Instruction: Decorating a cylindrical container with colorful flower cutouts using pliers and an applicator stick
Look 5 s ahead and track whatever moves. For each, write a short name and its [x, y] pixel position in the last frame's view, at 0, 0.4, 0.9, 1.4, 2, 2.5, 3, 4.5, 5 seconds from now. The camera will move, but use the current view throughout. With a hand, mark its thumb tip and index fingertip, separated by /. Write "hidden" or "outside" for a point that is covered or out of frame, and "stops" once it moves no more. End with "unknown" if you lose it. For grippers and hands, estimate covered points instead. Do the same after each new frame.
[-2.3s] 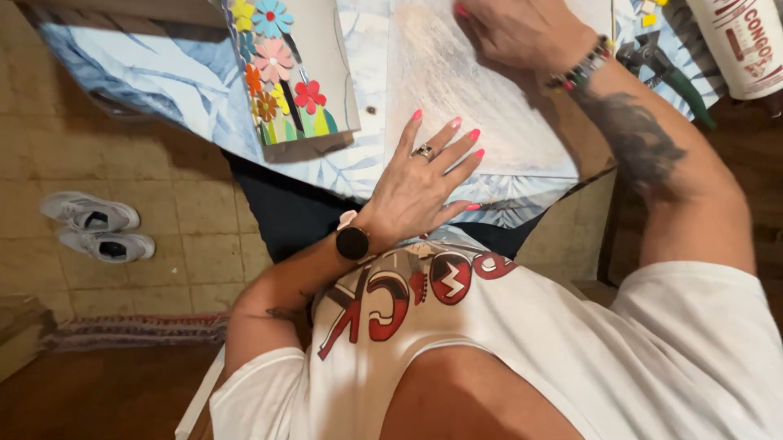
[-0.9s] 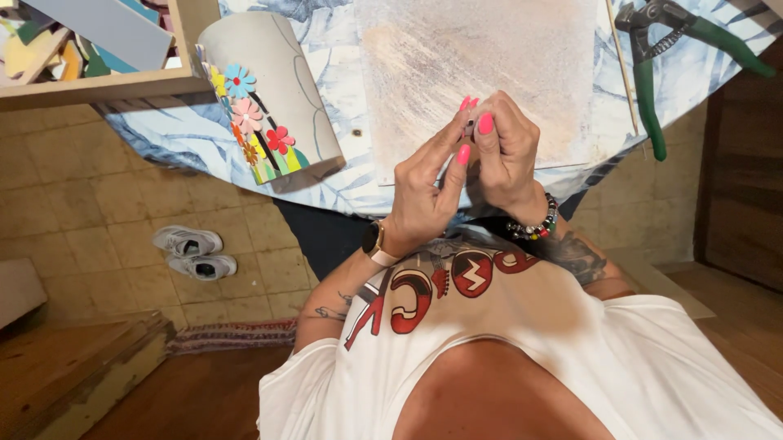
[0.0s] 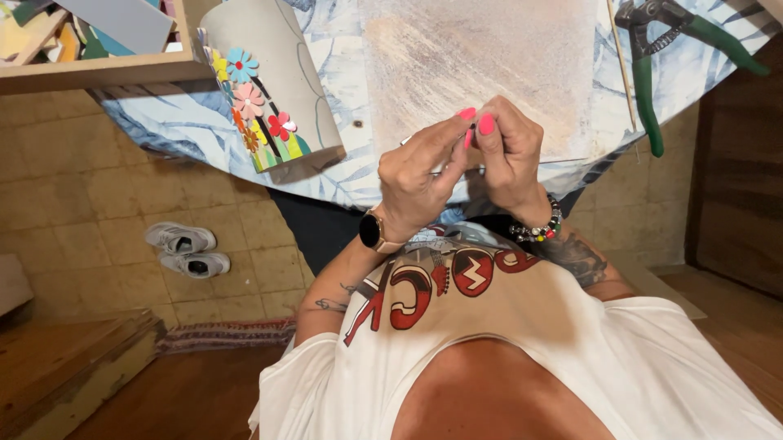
small black mosaic tile piece: [473, 125] hidden hidden hidden hidden hidden [493, 113] [487, 127] [423, 126]
left hand: [464, 135]/[471, 124] [465, 140]/[472, 129] [500, 178]/[498, 134] [493, 194]/[496, 137] [494, 200]/[496, 137] [511, 157]/[511, 106] [485, 142]/[497, 103] [486, 135]/[491, 120] [470, 163]/[472, 135]
right hand: [484, 118]/[473, 141] [482, 118]/[472, 146] [567, 111]/[585, 119] [488, 24]/[510, 22] [481, 24]/[465, 21] [554, 110]/[550, 129] [507, 108]/[483, 122] [497, 123]/[485, 135] [470, 136]/[462, 144]

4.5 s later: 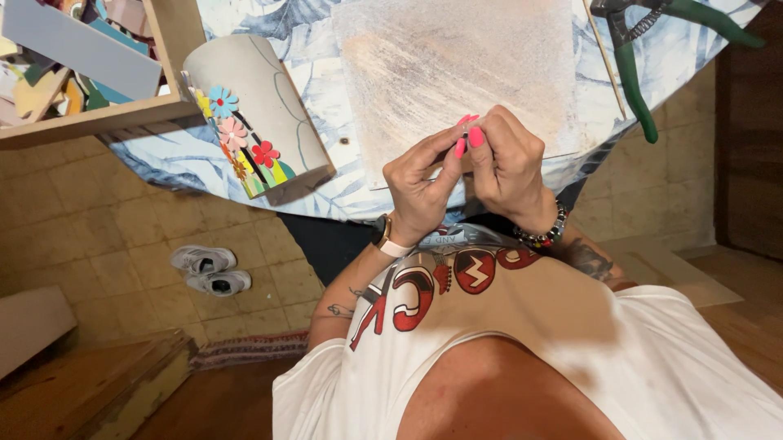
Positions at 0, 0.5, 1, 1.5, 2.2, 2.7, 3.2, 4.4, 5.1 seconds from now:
small black mosaic tile piece: [465, 134] [400, 141] [329, 149] [254, 157] [265, 161] [276, 139] [258, 121] [296, 131] [486, 148]
left hand: [464, 143]/[467, 128] [449, 173]/[446, 146] [269, 229]/[318, 169] [229, 210]/[274, 153] [245, 210]/[271, 158] [215, 234]/[241, 182] [173, 217]/[210, 196] [245, 221]/[260, 210] [463, 149]/[485, 150]
right hand: [473, 130]/[465, 142] [443, 148]/[441, 154] [316, 170]/[308, 154] [291, 157]/[286, 133] [269, 161]/[275, 142] [273, 132]/[277, 124] [262, 115]/[259, 103] [297, 121]/[298, 113] [483, 146]/[509, 140]

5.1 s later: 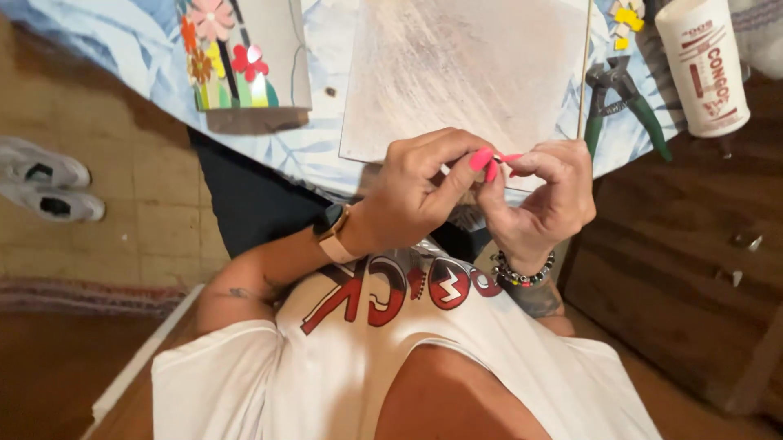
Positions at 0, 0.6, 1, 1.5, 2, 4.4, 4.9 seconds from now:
left hand: [485, 150]/[498, 160] [485, 135]/[487, 156] [475, 133]/[479, 146] [480, 150]/[483, 143] [480, 152]/[492, 144] [432, 222]/[456, 166] [427, 221]/[457, 164]
right hand: [490, 155]/[513, 159] [483, 151]/[503, 151] [511, 144]/[492, 160] [499, 150]/[483, 170] [506, 152]/[489, 172] [522, 139]/[535, 148] [491, 75]/[502, 80]

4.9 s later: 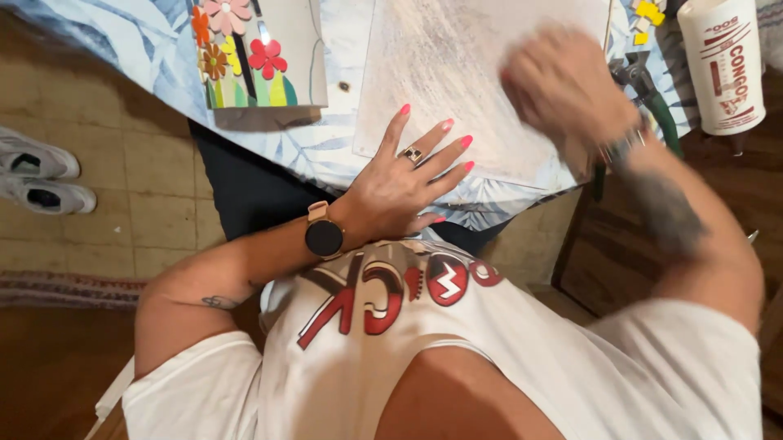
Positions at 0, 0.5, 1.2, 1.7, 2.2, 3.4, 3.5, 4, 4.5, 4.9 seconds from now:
left hand: [438, 220]/[471, 164] [437, 222]/[473, 165] [442, 217]/[470, 166] [482, 148]/[493, 112] [475, 145]/[492, 117] [483, 156]/[493, 144] [482, 157]/[493, 145] [479, 164]/[493, 142] [473, 149]/[491, 127] [461, 138]/[474, 118]
right hand: [507, 72]/[517, 77] outside [475, 34]/[503, 41] [501, 108]/[482, 144] [501, 115]/[470, 152] [499, 134]/[475, 163] [498, 135]/[474, 163] [505, 130]/[495, 145] [493, 127]/[475, 142] [486, 131]/[460, 136]

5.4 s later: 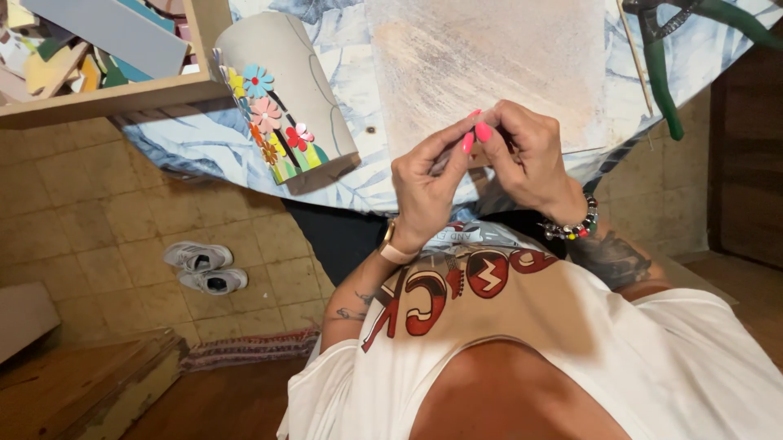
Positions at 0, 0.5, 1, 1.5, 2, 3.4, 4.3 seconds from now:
small black mosaic tile piece: hidden hidden hidden [279, 126] [299, 136] [293, 114] [300, 114]
left hand: [465, 146]/[469, 123] [350, 209]/[367, 156] [273, 176]/[300, 128] [252, 180]/[296, 128] [274, 188]/[304, 140] [244, 183]/[244, 150] [255, 169]/[259, 134]
right hand: [481, 127]/[479, 138] [379, 162]/[367, 150] [329, 120]/[312, 108] [322, 131]/[314, 105] [303, 133]/[308, 113] [298, 109]/[296, 100] [306, 105]/[304, 93]

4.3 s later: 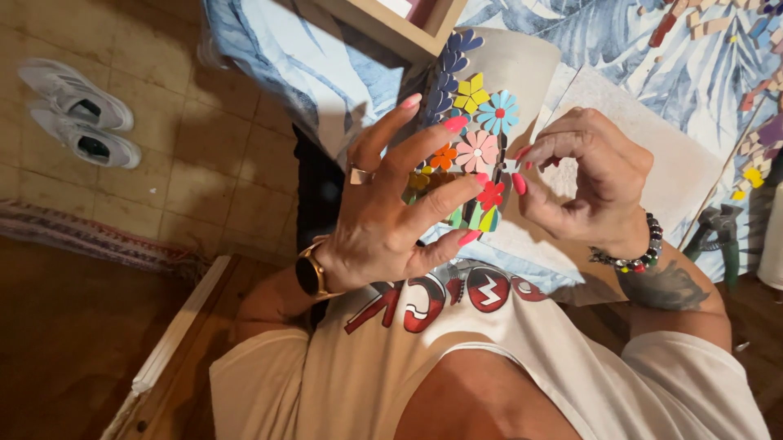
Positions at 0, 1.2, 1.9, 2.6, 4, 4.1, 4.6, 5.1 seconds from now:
thin wooden applicator stick: [716, 186] [716, 186] [716, 186] [716, 186] hidden hidden [741, 155] [726, 178]
left hand: [467, 229]/[479, 182] [489, 234]/[491, 177] [495, 236]/[503, 167] [494, 233]/[499, 168] [460, 205]/[462, 169] [460, 204]/[462, 170] [507, 262]/[499, 224] [557, 330]/[562, 282]
right hand: [516, 166]/[529, 158] [523, 178]/[512, 175] [530, 174]/[519, 162] [530, 176]/[517, 167] [606, 167]/[596, 176] [678, 170]/[640, 178] [717, 189]/[725, 197] [780, 324]/[758, 319]

